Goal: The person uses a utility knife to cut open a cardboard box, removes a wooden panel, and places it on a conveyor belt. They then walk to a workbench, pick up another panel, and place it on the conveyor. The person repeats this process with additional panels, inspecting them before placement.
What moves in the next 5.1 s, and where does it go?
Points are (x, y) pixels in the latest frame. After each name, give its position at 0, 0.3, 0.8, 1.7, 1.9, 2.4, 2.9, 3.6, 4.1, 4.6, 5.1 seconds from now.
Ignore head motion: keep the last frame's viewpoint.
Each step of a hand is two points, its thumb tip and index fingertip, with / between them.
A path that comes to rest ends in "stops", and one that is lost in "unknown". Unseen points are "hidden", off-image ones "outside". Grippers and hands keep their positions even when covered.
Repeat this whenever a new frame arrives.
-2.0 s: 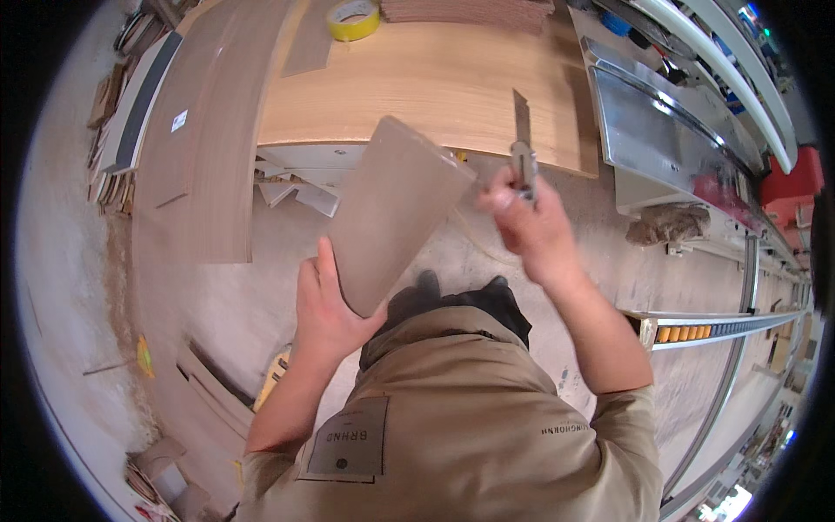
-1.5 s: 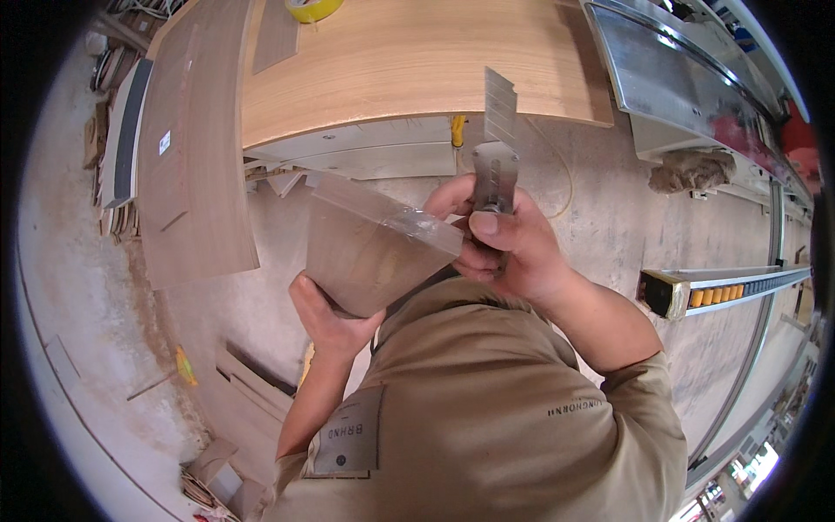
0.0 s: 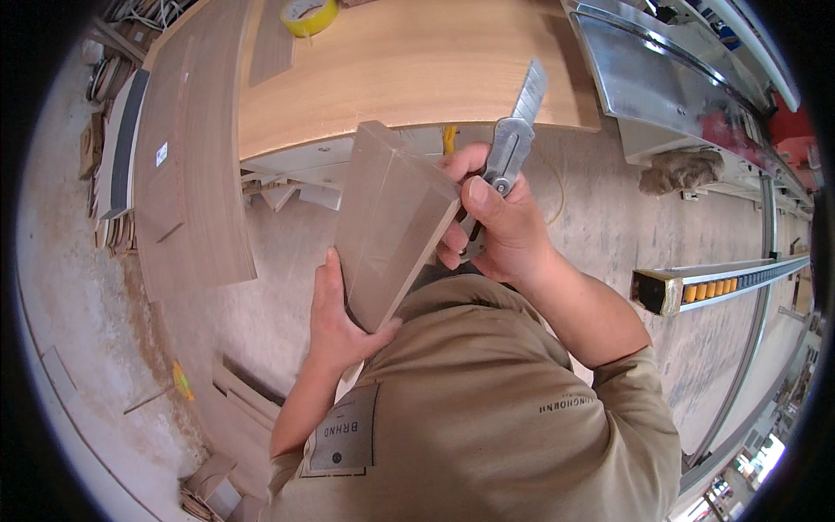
narrow taped wood-grain panel: (384, 248) (388, 243) (402, 194) (283, 136) (281, 89) (311, 89) (340, 87) (378, 81) stops
metal utility knife: (509, 150) (511, 133) (516, 82) (588, 91) (592, 133) (494, 175) (439, 140) (428, 143) (424, 144) stops
left hand: (392, 317)/(327, 243) (390, 327)/(342, 233) (402, 273)/(346, 189) (275, 188)/(320, 78) (291, 129)/(366, 70) (290, 99)/(329, 64) (295, 92)/(318, 41) (340, 56)/(350, 45) (346, 51)/(356, 45) stops
right hand: (472, 170)/(446, 170) (473, 147)/(464, 160) (483, 101)/(485, 117) (568, 100)/(561, 84) (574, 147)/(564, 132) (487, 188)/(479, 169) (441, 156)/(445, 139) (430, 158)/(421, 136) stops

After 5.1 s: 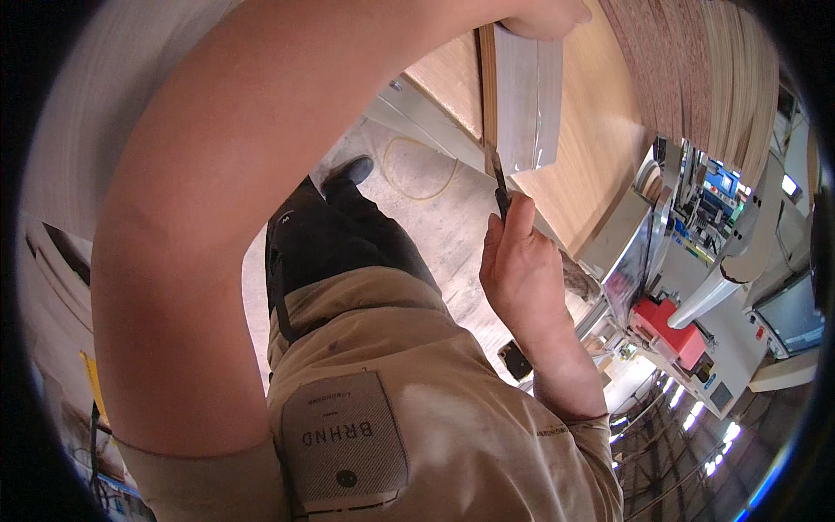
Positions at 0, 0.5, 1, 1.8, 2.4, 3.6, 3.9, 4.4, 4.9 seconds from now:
narrow taped wood-grain panel: (521, 78) (518, 77) (519, 74) (520, 77) (499, 30) (606, 267) (609, 306) (625, 262) (634, 262)
metal utility knife: (501, 191) (494, 185) (498, 187) (486, 171) (589, 158) (613, 106) stops
left hand: (555, 18)/(560, 13) (554, 18)/(557, 12) (557, 21)/(553, 14) (556, 21)/(556, 14) (557, 17)/(542, 3) (563, 209)/(681, 228) (582, 272)/(650, 280) (607, 250)/(643, 234) (623, 251)/(642, 243)
right hand: (494, 225)/(510, 199) (483, 216)/(503, 195) (489, 219)/(506, 201) (469, 190)/(488, 187) (573, 173)/(593, 161) (574, 353)/(614, 340) (585, 338)/(621, 328) (611, 293)/(634, 279) (628, 284)/(620, 285)

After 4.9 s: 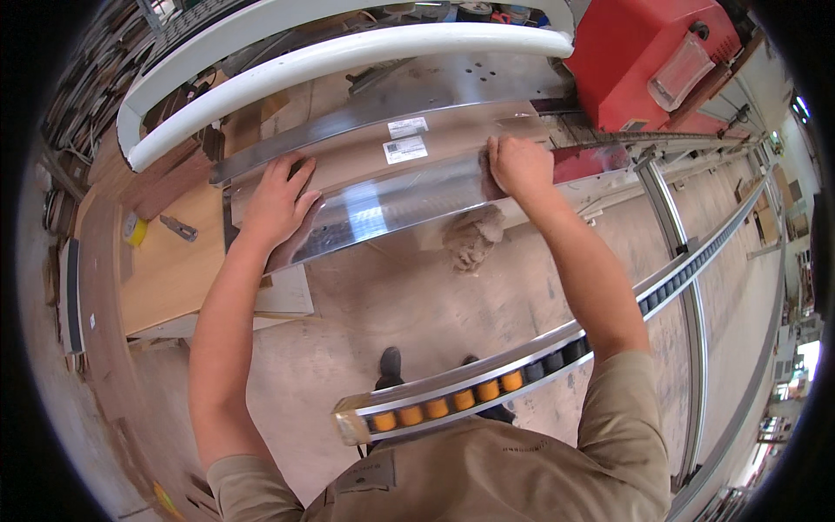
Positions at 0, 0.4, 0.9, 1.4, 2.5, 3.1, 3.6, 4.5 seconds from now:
narrow taped wood-grain panel: (389, 150) (423, 144) (436, 138) (450, 135) (540, 118) hidden hidden hidden
left hand: (315, 193)/(311, 161) (343, 180)/(342, 152) (360, 174)/(351, 158) (402, 165)/(379, 167) (560, 133)/(538, 129) (331, 320)/(310, 342) (351, 456)/(354, 468) (356, 461)/(360, 465)
right hand: (491, 142)/(506, 155) (464, 151)/(465, 152) (472, 145)/(472, 151) (511, 136)/(507, 142) (622, 190)/(620, 209) (561, 288)/(564, 292) (432, 361)/(439, 353) (324, 410)/(324, 393)

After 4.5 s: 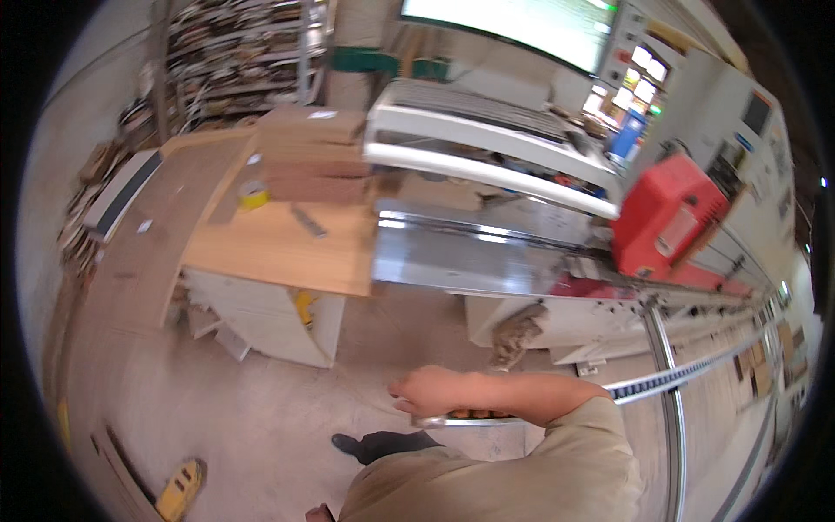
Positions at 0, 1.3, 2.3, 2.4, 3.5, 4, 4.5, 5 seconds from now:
right hand: (400, 406)/(402, 395) outside unknown

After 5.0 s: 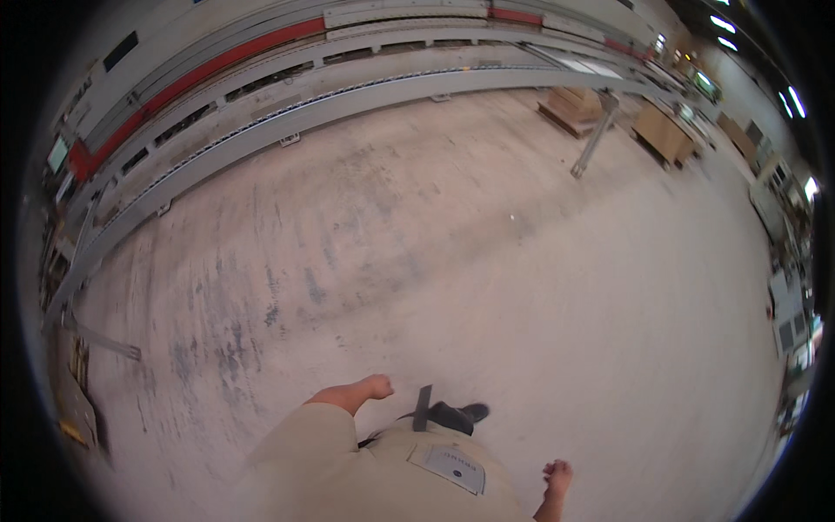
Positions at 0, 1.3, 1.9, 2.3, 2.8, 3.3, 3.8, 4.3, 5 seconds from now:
left hand: (397, 389)/(390, 388) (651, 255)/(644, 258) (699, 209)/(697, 211) (705, 201)/(703, 202) (726, 196)/(725, 197) (728, 202)/(727, 202) (742, 198)/(741, 199) stops
right hand: (554, 465)/(551, 465) (706, 309)/(703, 311) (730, 256)/(729, 259) (737, 236)/(736, 238) (739, 247)/(738, 248) (754, 233)/(753, 234) (751, 242)/(751, 244) (760, 226)/(759, 227) (757, 227)/(757, 228)

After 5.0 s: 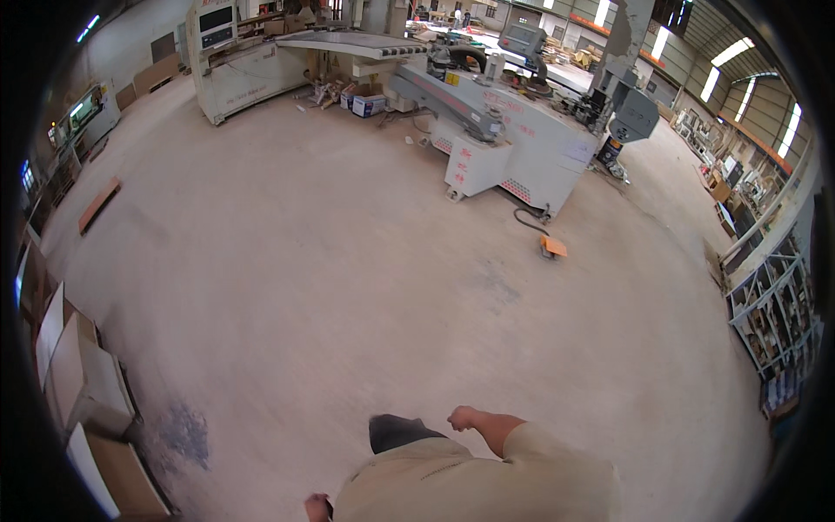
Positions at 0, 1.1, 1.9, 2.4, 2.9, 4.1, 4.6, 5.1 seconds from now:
left hand: (326, 493)/(324, 494) (178, 335)/(184, 339) (123, 315)/(129, 317) (119, 312)/(123, 316) (93, 326)/(96, 327) (75, 400)/(78, 401) (73, 430)/(75, 431) unknown
right hand: (455, 429)/(458, 428) (269, 270)/(273, 269) (82, 156)/(79, 158) (58, 168)/(56, 168) (37, 201)/(35, 200) unknown

